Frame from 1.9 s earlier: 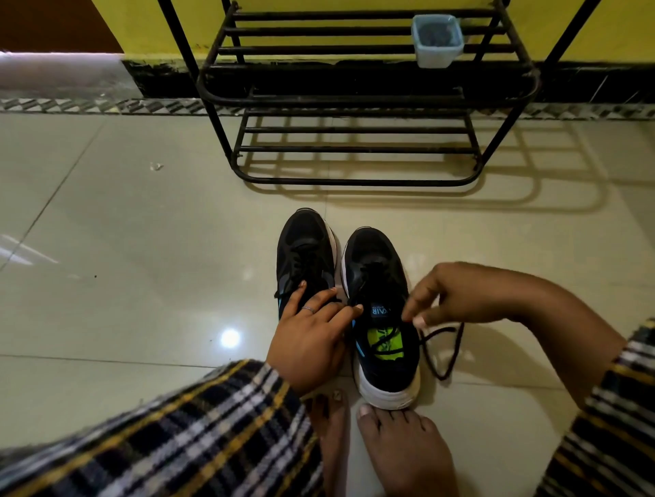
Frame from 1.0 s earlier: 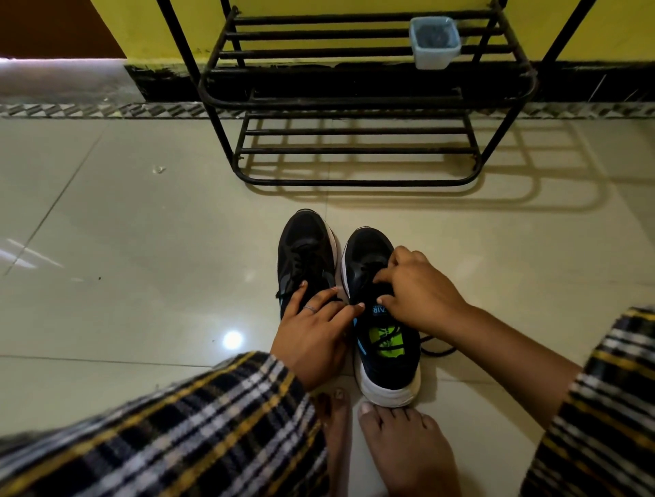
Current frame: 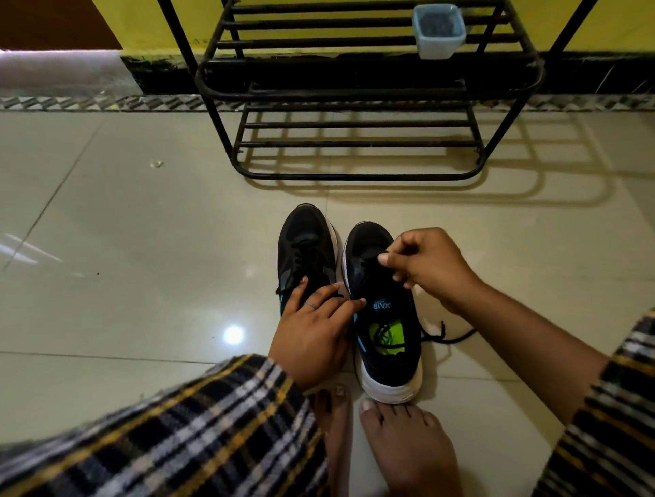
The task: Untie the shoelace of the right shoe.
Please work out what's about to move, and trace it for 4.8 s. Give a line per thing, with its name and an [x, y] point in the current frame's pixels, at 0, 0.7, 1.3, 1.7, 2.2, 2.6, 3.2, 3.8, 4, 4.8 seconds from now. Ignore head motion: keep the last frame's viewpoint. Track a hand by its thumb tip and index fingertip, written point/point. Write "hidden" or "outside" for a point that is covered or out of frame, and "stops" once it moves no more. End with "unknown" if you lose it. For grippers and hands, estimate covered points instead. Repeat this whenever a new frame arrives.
black shoelace: [387, 277] [381, 281] [382, 277] [377, 282] [377, 267] [374, 282] [357, 233] [378, 277] [392, 267] [382, 267]
right hand: [379, 254]/[384, 260] [378, 272]/[372, 268] [383, 266]/[378, 261] [378, 274]/[378, 271] [376, 242]/[373, 239] [376, 283]/[374, 280] [363, 218]/[357, 209] [385, 275]/[389, 278] [414, 251]/[422, 247] [388, 280]/[377, 247]

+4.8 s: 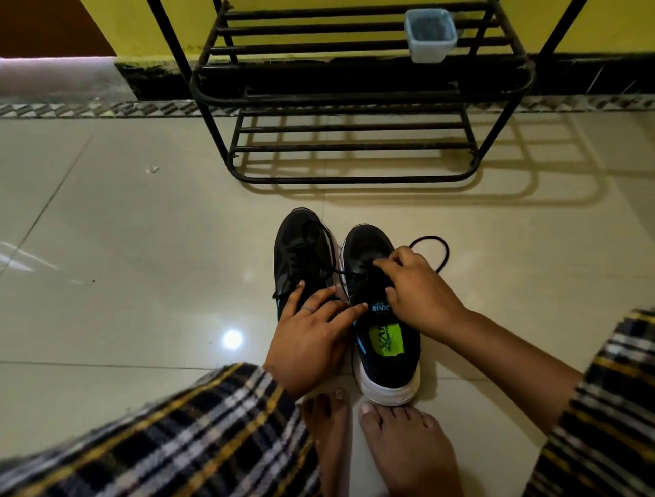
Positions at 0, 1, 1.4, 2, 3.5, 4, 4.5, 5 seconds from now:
black shoelace: [379, 270] [378, 278] [372, 268] [367, 279] [345, 279] [357, 276] [360, 277] [352, 236]
right hand: [385, 282]/[373, 250] [364, 328]/[381, 335] [385, 261]/[382, 261] [379, 292]/[370, 273] [345, 285]/[341, 285] [368, 285]/[369, 266] [372, 305]/[376, 295] [372, 222]/[372, 229]

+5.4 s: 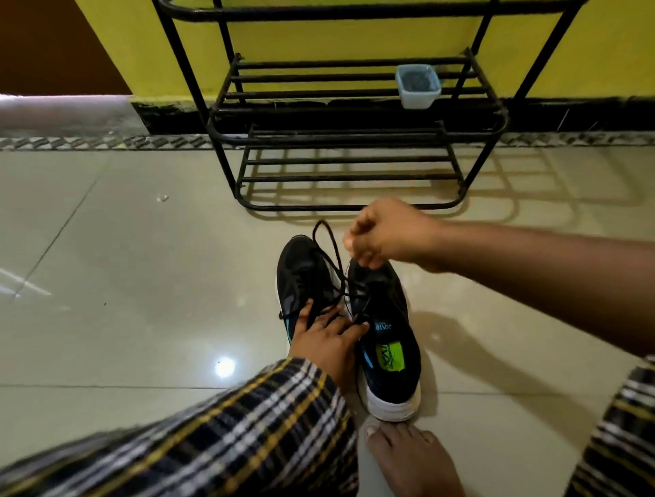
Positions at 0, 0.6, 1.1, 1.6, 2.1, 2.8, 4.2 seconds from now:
black shoelace: [342, 272] [357, 285] [368, 284] [361, 285] [372, 283] [357, 289] [376, 282]
left hand: [357, 339]/[367, 321] [354, 347]/[360, 334] stops
right hand: [350, 244]/[346, 247] [389, 306]/[372, 294] [397, 270]/[406, 278] [371, 295]/[368, 280] [404, 261]/[399, 266] [377, 305]/[371, 283] [363, 288]/[367, 282]

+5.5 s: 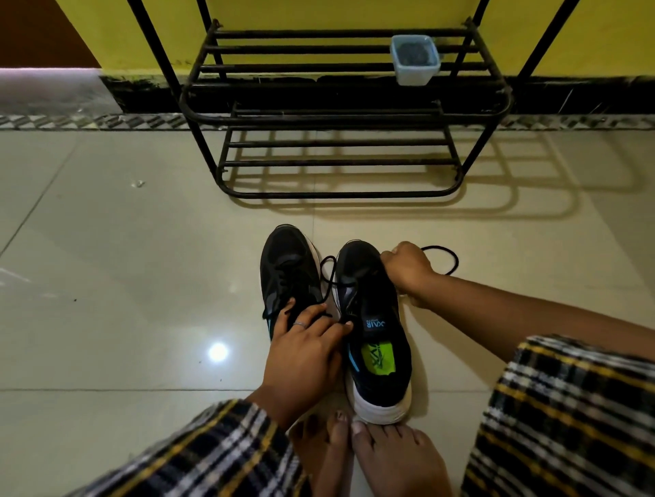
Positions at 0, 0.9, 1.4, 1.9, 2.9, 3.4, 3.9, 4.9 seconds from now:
black shoelace: [379, 275] [364, 275] [403, 272] [381, 273] [408, 272] [418, 275] [446, 272] [447, 271]
right hand: [384, 254]/[387, 265] [361, 275]/[355, 264] [422, 261]/[427, 266] [354, 277]/[354, 269] [427, 264]/[434, 270] [450, 285]/[447, 291] [478, 273]/[462, 287] [379, 270]/[381, 275]

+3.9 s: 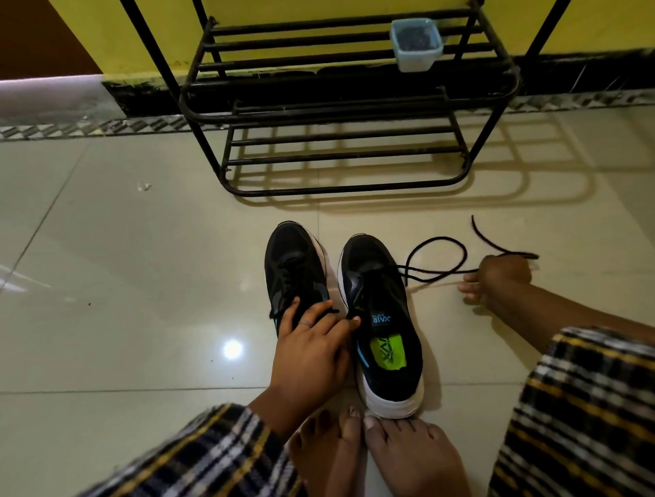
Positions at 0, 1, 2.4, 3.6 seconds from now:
black shoelace: [455, 263] [456, 262] [393, 251] [430, 262]
right hand: [489, 263]/[473, 278] [386, 264]/[388, 269] [391, 279]/[392, 274] [436, 213]/[437, 230]

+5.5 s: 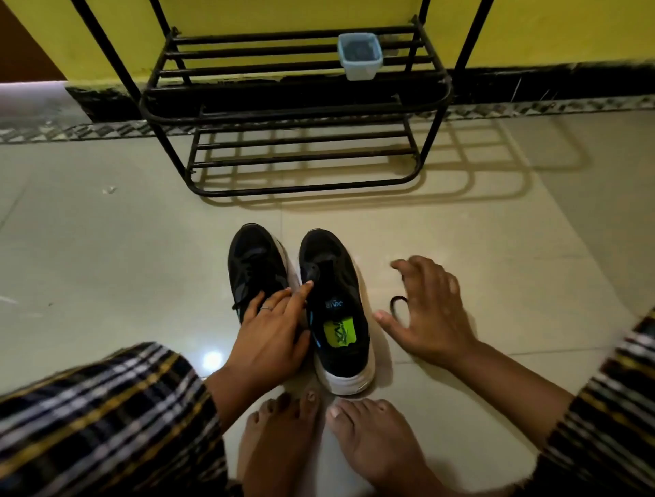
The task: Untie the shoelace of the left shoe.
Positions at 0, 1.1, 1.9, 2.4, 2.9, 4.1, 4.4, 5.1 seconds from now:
black sneaker with green insole: [336, 309] [351, 262] stops
black sneaker with green insole: [259, 275] [297, 313] [291, 313] [291, 313] [291, 313] [291, 313] [285, 313] [280, 315]
black shoelace: [253, 279] [298, 292] [312, 285] [302, 291] [297, 284] [265, 288] [286, 294] [295, 292]
left hand: [307, 328]/[308, 283] [279, 319]/[279, 326] [276, 275]/[280, 262] [299, 303]/[297, 295] [250, 257]/[263, 287] [286, 375]/[281, 366] [294, 317]/[259, 288] [278, 310]/[275, 289]
right hand: [373, 303]/[388, 306] [310, 326]/[316, 302] [334, 260]/[325, 265] [305, 314]/[293, 280] [314, 277]/[336, 289] [302, 308]/[283, 288] [305, 291]/[310, 291] [312, 289]/[324, 304]

